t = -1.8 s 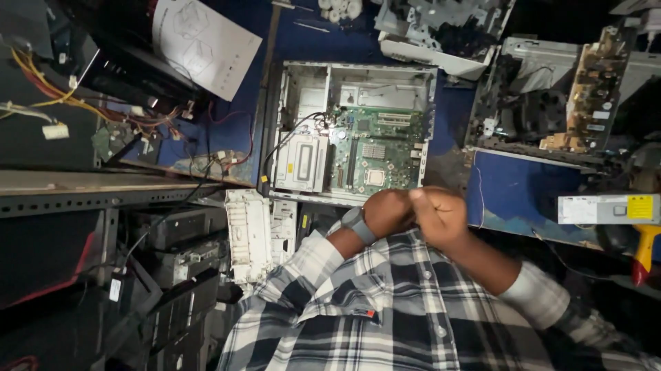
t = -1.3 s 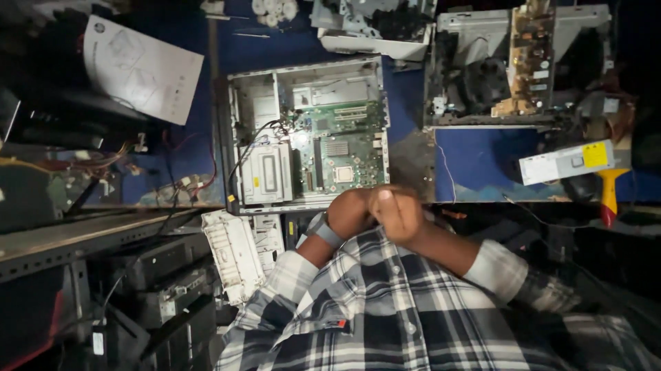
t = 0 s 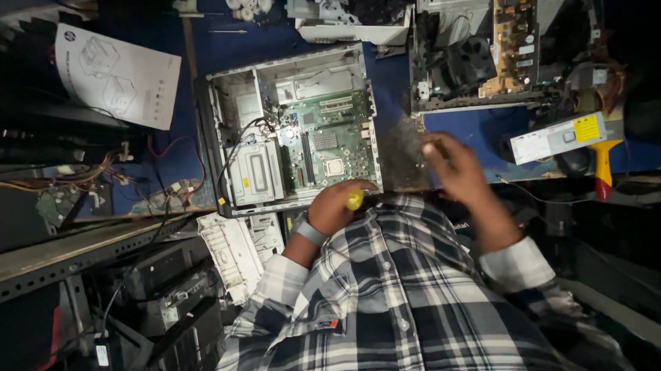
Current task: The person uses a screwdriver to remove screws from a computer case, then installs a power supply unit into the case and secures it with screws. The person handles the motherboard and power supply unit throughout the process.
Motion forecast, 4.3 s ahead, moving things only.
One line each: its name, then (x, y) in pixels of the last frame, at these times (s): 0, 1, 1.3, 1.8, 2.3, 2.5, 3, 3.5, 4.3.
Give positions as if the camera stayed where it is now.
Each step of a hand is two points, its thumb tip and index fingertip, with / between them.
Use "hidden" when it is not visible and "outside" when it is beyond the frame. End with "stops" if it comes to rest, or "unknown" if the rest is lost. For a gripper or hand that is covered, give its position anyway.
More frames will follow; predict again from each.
long yellow screwdriver: (354, 200) (335, 212) (385, 214) (388, 211) (396, 206) (400, 203) (469, 177) (440, 184) (430, 194)
small metal screw: hidden hidden hidden hidden hidden hidden (338, 155) (344, 157) (342, 169)
left hand: (359, 203)/(372, 189) (334, 216)/(338, 202) (389, 218)/(391, 203) (394, 214)/(393, 204) (395, 211)/(388, 203) (372, 191)/(368, 190) (340, 156)/(339, 146) (339, 160)/(341, 148) (340, 174)/(341, 164)
right hand: (423, 149)/(421, 144) (417, 161)/(418, 158) (404, 192)/(399, 190) (413, 195)/(409, 194) (429, 227)/(418, 205) (444, 228)/(433, 207) (522, 213)/(516, 198) (491, 214)/(479, 201) (488, 211)/(475, 208)

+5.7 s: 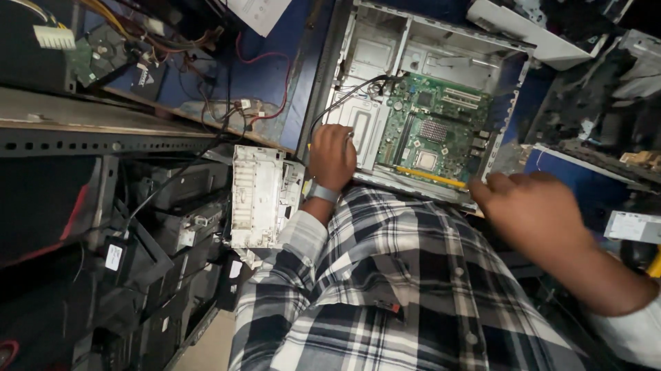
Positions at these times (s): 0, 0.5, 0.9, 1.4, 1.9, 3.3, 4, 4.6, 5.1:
long yellow screwdriver: (439, 179) (432, 180) (430, 179) (418, 175) hidden (383, 163) (386, 158) (381, 155) (384, 148)
left hand: (348, 142)/(350, 129) (350, 144)/(350, 136) (350, 144)/(351, 135) (352, 143)/(353, 133) (388, 177)/(389, 155) (384, 169)/(398, 145) (389, 167)/(394, 146) (383, 163)/(388, 141) (379, 159)/(386, 123)
right hand: (495, 200)/(485, 193) (481, 198)/(475, 193) (477, 198)/(472, 191) (460, 195)/(453, 184) (397, 176)/(403, 165) (394, 176)/(393, 150) (369, 160)/(405, 159) (365, 164)/(391, 151) (372, 164)/(387, 134)

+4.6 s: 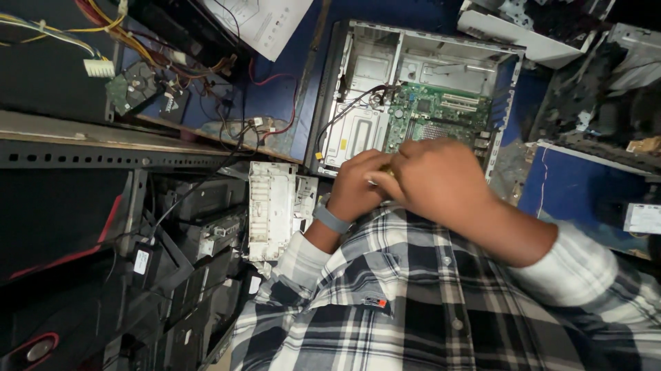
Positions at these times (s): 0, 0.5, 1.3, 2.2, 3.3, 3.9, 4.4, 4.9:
long yellow screwdriver: (389, 172) (392, 165) (377, 180) (379, 173) (356, 198) (362, 180) (379, 178) (404, 176)
left hand: (393, 180)/(397, 158) (389, 176)/(393, 142) (386, 179)/(397, 156) (375, 185)/(387, 164) (371, 200)/(376, 187) (363, 189)/(366, 178) (369, 186)/(382, 170) (379, 183)/(380, 159)
right hand: (374, 181)/(398, 168) (381, 180)/(393, 152) (384, 184)/(394, 167) (380, 198)/(380, 178) (355, 220)/(367, 208) (335, 169)/(356, 183) (354, 193)/(387, 192) (377, 173)/(384, 190)

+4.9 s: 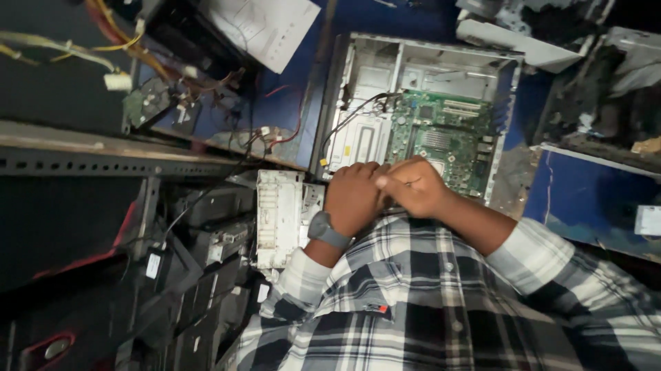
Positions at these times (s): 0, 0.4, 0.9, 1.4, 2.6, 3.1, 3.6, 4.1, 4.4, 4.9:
long yellow screwdriver: (410, 183) (428, 177) (416, 190) (411, 214) (447, 218) (465, 201) (466, 194) (488, 196) (501, 204) (476, 198)
left hand: (386, 191)/(386, 168) (405, 194)/(390, 174) (393, 196)/(388, 169) (377, 197)/(385, 174) (408, 220)/(410, 206) (373, 222)/(372, 198) (378, 226)/(375, 199) (387, 216)/(382, 200) (426, 220)/(431, 209) (434, 230)/(439, 227)
right hand: (383, 181)/(391, 198) (401, 178)/(420, 191) (386, 187)/(394, 199) (444, 287)/(457, 282) (447, 227)/(451, 221) (471, 213)/(490, 193) (475, 207)/(485, 193) (485, 206)/(489, 200) (467, 217)/(465, 212) (446, 234)/(444, 227)

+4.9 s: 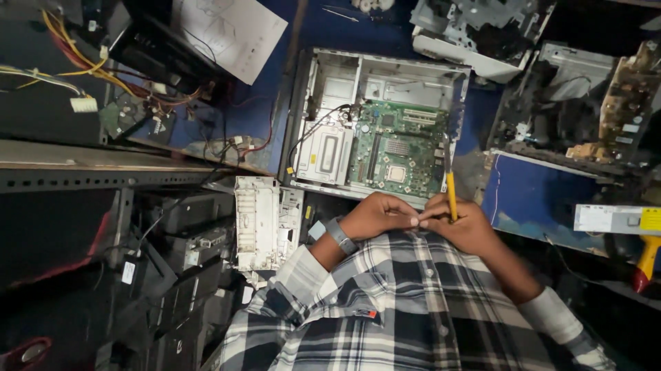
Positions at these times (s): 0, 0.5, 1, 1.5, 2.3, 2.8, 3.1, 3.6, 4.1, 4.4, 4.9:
long yellow screwdriver: (451, 191) (447, 174) (422, 189) (424, 199) (428, 206) (423, 212) (415, 210) (409, 205) (420, 209) (427, 211) (481, 197)
small metal screw: hidden hidden (372, 167) (361, 153) (363, 168) (356, 172) (349, 166) (335, 163) (349, 164) (361, 160) hidden
left hand: (413, 222)/(417, 219) (415, 220)/(423, 212) (367, 170)/(371, 161) (351, 158)/(355, 148) (359, 170)/(364, 162) (352, 174)/(362, 169) (345, 168)/(353, 164) (330, 167)/(337, 161) (345, 168)/(351, 162) (359, 165)/(365, 158) (386, 179)/(386, 165)
right hand: (424, 226)/(422, 219) (424, 221)/(427, 211) (440, 224)/(437, 208) (447, 230)/(445, 217) (458, 234)/(453, 219) (447, 239)/(442, 221) (444, 243)/(444, 236) (447, 241)/(448, 231) (457, 240)/(456, 242) (463, 243)/(463, 247) (523, 238)/(527, 232)

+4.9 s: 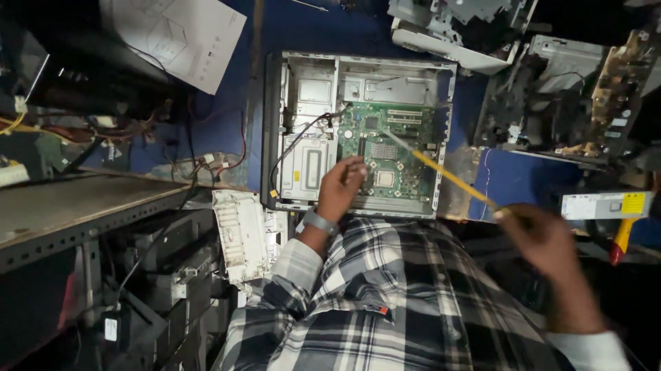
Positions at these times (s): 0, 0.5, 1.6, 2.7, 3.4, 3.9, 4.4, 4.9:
long yellow screwdriver: (459, 181) (518, 157) (504, 147) (498, 146) (501, 146) (498, 143) (494, 138) (488, 131)
left hand: (364, 172)/(362, 157) (375, 196)/(376, 181) (382, 196)/(382, 182) (363, 187)/(358, 179) (364, 183)/(360, 177) (368, 183)/(363, 177) (373, 182)/(367, 175) (379, 176)/(374, 168)
right hand: (501, 219)/(504, 212) (564, 187)/(578, 177) (545, 169)/(553, 153) (541, 170)/(549, 149) (533, 173)/(545, 149) (522, 167)/(546, 150) (523, 149)/(546, 148) (514, 143)/(523, 125)

